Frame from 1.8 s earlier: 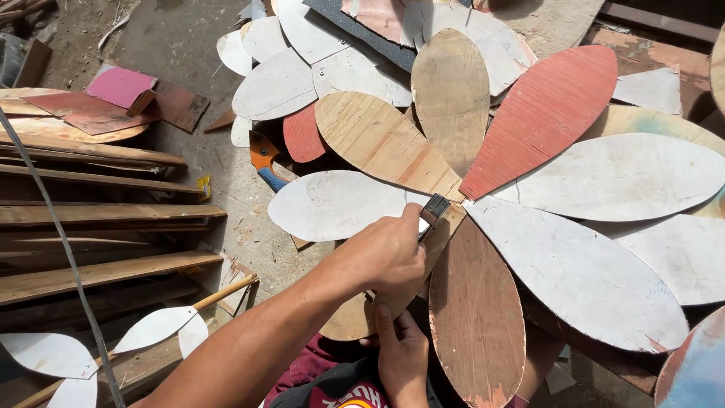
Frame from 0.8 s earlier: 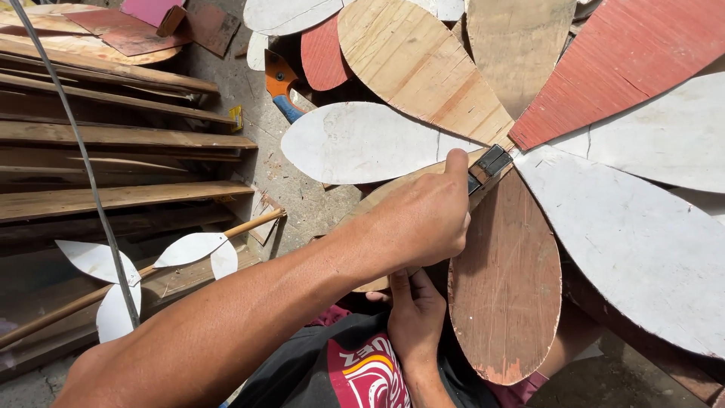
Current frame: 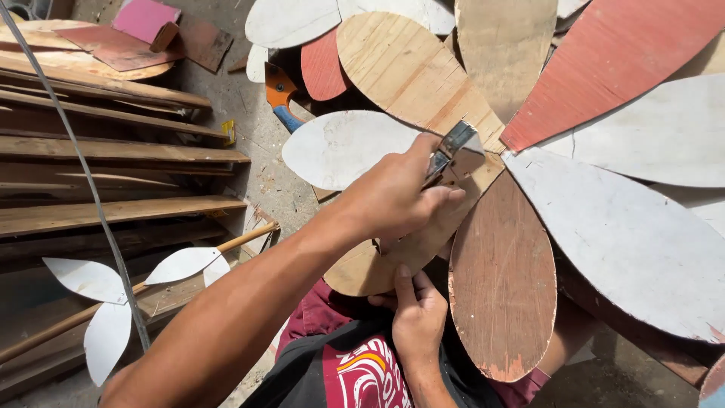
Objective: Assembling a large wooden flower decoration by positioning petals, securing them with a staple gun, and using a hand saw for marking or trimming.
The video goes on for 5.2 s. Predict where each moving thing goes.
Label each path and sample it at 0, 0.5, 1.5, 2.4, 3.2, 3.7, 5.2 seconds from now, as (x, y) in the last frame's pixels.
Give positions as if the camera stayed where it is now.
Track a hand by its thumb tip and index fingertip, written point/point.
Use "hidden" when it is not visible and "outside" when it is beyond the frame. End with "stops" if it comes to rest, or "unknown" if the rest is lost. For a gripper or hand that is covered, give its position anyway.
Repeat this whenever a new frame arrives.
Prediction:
metal staple gun: (444, 159) (396, 116) (485, 125) (490, 136) (486, 148) (493, 142) (304, 148)
left hand: (460, 194)/(442, 158) (380, 146)/(370, 130) (449, 129)/(458, 122) (488, 161)/(470, 151) (484, 177)/(466, 149) (510, 175)/(479, 148) (303, 176)/(288, 175)
right hand: (402, 266)/(385, 276) (407, 262)/(395, 263) (404, 261)/(402, 258) (399, 263)/(396, 251) (410, 264)/(400, 253) (411, 262)/(392, 259) unknown

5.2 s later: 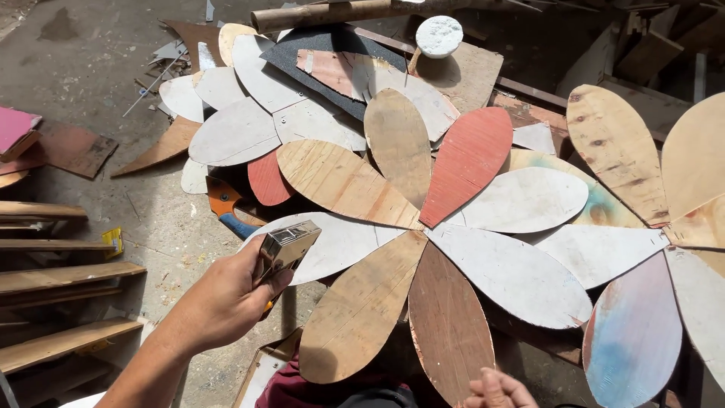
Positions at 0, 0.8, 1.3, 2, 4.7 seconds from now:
metal staple gun: (283, 254) (288, 259) (276, 275) (262, 285) (256, 280)
left hand: (285, 277)/(271, 279) (288, 280)/(294, 268) (276, 297)/(278, 293) (266, 307)/(278, 284) (257, 302)/(273, 253)

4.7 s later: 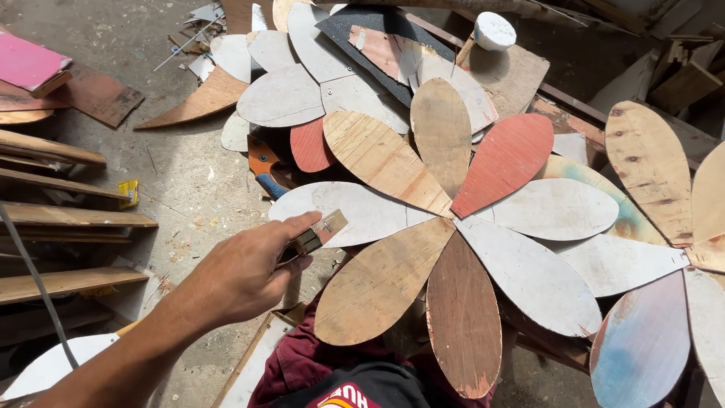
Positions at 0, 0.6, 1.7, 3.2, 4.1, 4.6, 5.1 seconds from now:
metal staple gun: (312, 238) (318, 86) (373, 70) (365, 77) stops
left hand: (303, 262)/(320, 218) (325, 93)/(340, 61) (397, 105)/(396, 71) (440, 244)/(437, 215) (448, 245)/(449, 222) (450, 248)/(456, 230) (448, 247)/(456, 229)
right hand: (637, 326)/(629, 308) (452, 226)/(468, 213) (458, 220)/(459, 216) (479, 197)/(496, 206) (477, 200)/(481, 215) stops

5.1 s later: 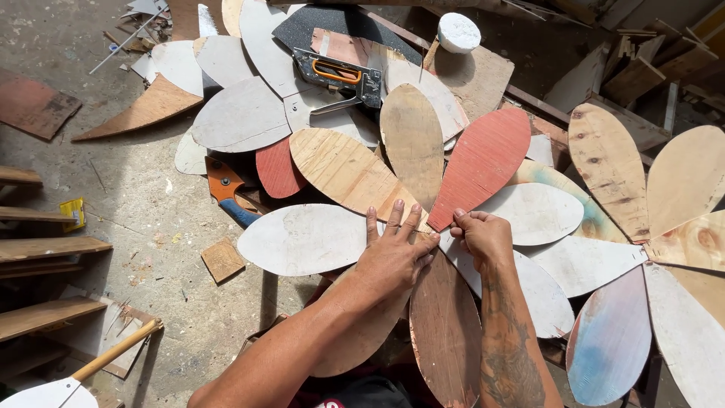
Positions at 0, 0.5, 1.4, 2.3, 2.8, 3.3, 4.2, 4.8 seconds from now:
red wooden petal with plain back: (484, 164) (485, 162) (491, 158) (576, 135) (415, 352) (436, 342) (483, 303) (445, 309)
left hand: (433, 258)/(439, 238) (434, 258)/(440, 238) (433, 258)/(441, 237) (423, 230)/(428, 216) (409, 320)/(427, 271) (424, 318)/(438, 276) (280, 28)/(278, 11) (236, 195)/(218, 189)
right hand: (458, 211)/(458, 220) (459, 212)/(457, 222) (453, 210)/(455, 225) (497, 218)/(491, 223) (474, 276)/(476, 272) (492, 246)/(476, 245) (497, 292)/(498, 280) (460, 255)/(456, 248)

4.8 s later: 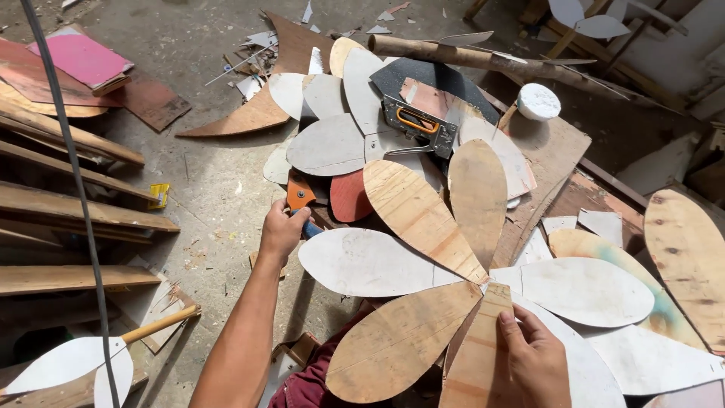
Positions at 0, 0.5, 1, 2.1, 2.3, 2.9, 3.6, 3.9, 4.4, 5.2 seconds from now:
red wooden petal with plain back: (481, 363) (473, 380) (465, 401) (463, 406) outside outside outside outside outside outside
hand saw with orange and blue handle: (299, 193) (250, 141) (355, 147) (334, 224) (325, 262) (313, 295) (320, 256) (318, 260) (310, 282) (326, 241)
left hand: (306, 208)/(290, 200) (239, 212)/(227, 196) (393, 262)/(397, 285) (459, 313)/(463, 325) (470, 310)/(469, 317) (468, 317)/(471, 322) (460, 317)/(460, 321) (460, 316)/(458, 325) (473, 324)/(472, 326) (481, 322)/(482, 325)
right hand: (505, 312)/(501, 305) (483, 300)/(481, 290) (472, 320)/(473, 326) (473, 322)/(470, 336) (472, 322)/(469, 337) (473, 324)/(468, 340) (471, 326)/(476, 346) stops

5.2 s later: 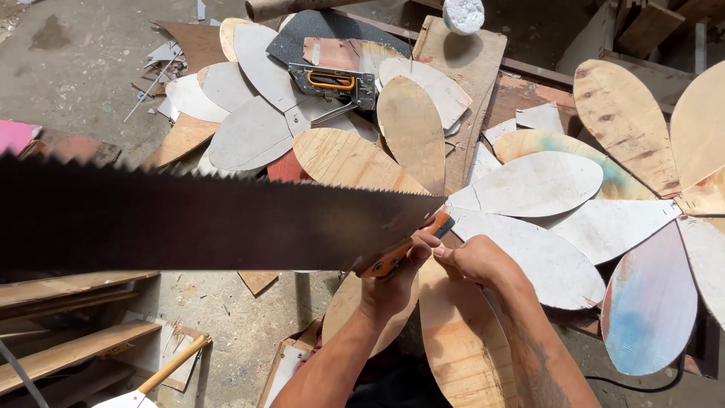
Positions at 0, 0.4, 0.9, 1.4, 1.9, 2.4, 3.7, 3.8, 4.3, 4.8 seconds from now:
red wooden petal with plain back: (462, 340) (460, 336) (462, 338) (464, 289) (484, 160) (523, 167) (467, 130) (468, 127) (457, 121) (444, 121)
hand saw with orange and blue handle: (249, 224) (260, 141) (248, 234) (214, 103) (128, 137) (212, 98) (258, 105) stops
left hand: (430, 245)/(433, 248) (425, 249)/(429, 249) (417, 247)/(419, 247) (215, 200)/(217, 210) (174, 231)/(170, 232) (222, 205)/(216, 180) (411, 181)/(414, 167) (441, 183)/(443, 166) (443, 184)/(440, 167) (443, 189)/(443, 173)
right hand: (440, 251)/(452, 270) (437, 253)/(454, 271) (443, 252)/(456, 270) (470, 188)/(449, 207) (544, 96)/(538, 107) (578, 107)/(581, 111) (463, 175)/(455, 173) (450, 173)/(457, 170) (462, 149)/(485, 127) (455, 144)/(473, 120)

